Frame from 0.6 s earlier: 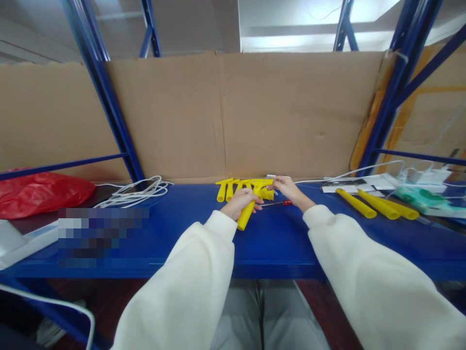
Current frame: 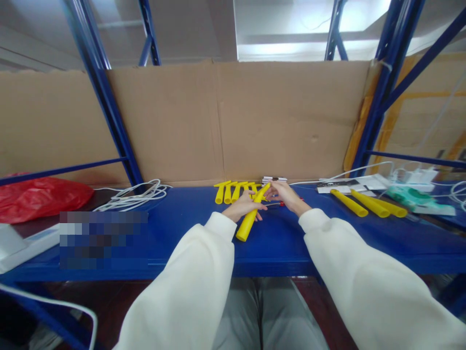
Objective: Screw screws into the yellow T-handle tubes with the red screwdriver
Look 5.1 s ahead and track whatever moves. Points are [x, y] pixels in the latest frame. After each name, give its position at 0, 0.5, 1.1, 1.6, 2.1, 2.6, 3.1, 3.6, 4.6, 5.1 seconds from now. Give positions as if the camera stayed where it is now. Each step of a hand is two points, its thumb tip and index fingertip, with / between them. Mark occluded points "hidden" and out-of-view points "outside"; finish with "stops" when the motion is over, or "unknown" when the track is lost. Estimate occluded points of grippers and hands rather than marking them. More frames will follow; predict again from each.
yellow T-handle tube: [251, 215] [244, 213] stops
red-handled screwdriver: [276, 203] [276, 203] [276, 205] [282, 193] [282, 193] [282, 188] stops
left hand: [269, 209]/[259, 191] [256, 200]/[257, 200] [252, 200]/[252, 195] stops
right hand: [266, 178]/[264, 188] [266, 188]/[264, 192] [280, 206]/[281, 205] [289, 195]/[288, 193] [289, 194]/[289, 194] [291, 190]/[290, 189] stops

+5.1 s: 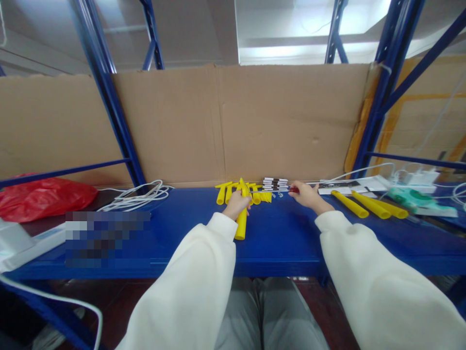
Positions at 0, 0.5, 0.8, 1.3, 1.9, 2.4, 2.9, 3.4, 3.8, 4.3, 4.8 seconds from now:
red-handled screwdriver: [282, 190] [283, 189] [282, 189] [281, 191] [280, 193] [280, 196] [277, 196] stops
right hand: [291, 192]/[289, 191] [291, 192]/[289, 190] [290, 190]/[289, 189] [289, 191]/[288, 189] [288, 193]/[289, 194] [286, 199]/[291, 200] [283, 199]/[287, 199] [281, 199]/[285, 206] [282, 206]/[286, 204] stops

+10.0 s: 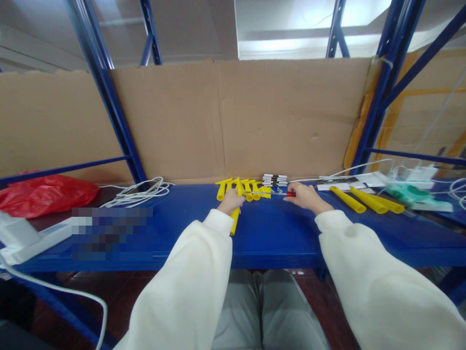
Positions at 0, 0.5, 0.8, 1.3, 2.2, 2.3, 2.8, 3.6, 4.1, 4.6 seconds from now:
red-handled screwdriver: [277, 193] [277, 194] [277, 196] [277, 196] [278, 198] [278, 201] stops
right hand: [285, 197]/[289, 195] [285, 196]/[289, 195] [284, 198]/[288, 196] [283, 199]/[287, 196] [285, 200]/[288, 198] [286, 202]/[289, 200] [281, 206]/[286, 205] [252, 198]/[253, 195] [244, 195]/[247, 196] [269, 185]/[269, 187]

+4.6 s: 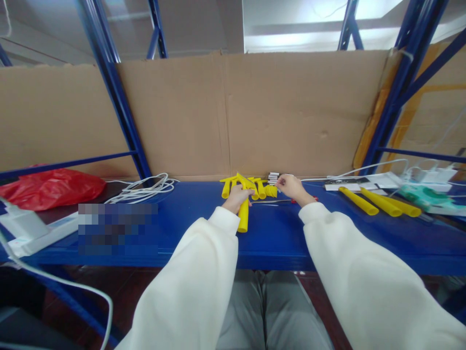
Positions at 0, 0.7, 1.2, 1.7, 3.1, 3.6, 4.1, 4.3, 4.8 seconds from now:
yellow T-handle tube: [244, 206] [245, 208] [245, 208] [245, 208] [264, 197] [239, 189] [237, 189] [238, 194] [235, 197]
left hand: [255, 193]/[254, 191] [256, 196]/[255, 194] [257, 196]/[255, 194] [256, 195]/[255, 193] [268, 182]/[273, 183] [249, 174]/[250, 177] [251, 184]/[256, 174] [253, 191]/[260, 182] [251, 195]/[257, 186]
right hand: [275, 184]/[275, 186] [290, 186]/[290, 187] unknown

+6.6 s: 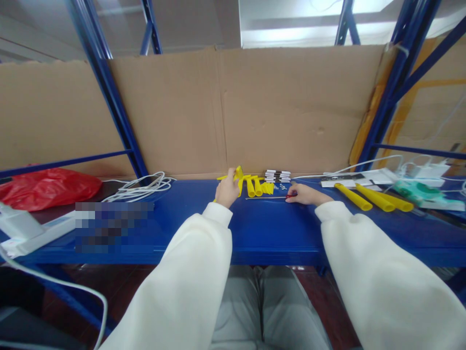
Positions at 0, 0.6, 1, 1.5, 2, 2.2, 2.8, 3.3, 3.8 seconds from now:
red-handled screwdriver: [279, 197] [276, 196] [275, 184] [277, 184] [279, 185] [278, 185] [277, 187] [276, 188] [274, 191]
left hand: [236, 180]/[237, 172] [235, 181]/[237, 173] [236, 182]/[239, 175] [239, 184]/[242, 177] [240, 186]/[243, 178] [238, 188]/[241, 179] [238, 189]/[242, 181] [238, 189]/[240, 181] [235, 189]/[237, 182]
right hand: [283, 201]/[287, 198] [281, 198]/[283, 196] [281, 187]/[283, 186] [282, 187]/[284, 186] [285, 188]/[287, 188] [283, 188]/[285, 188] [282, 190]/[284, 190] [281, 190]/[285, 192] [280, 193]/[285, 199]

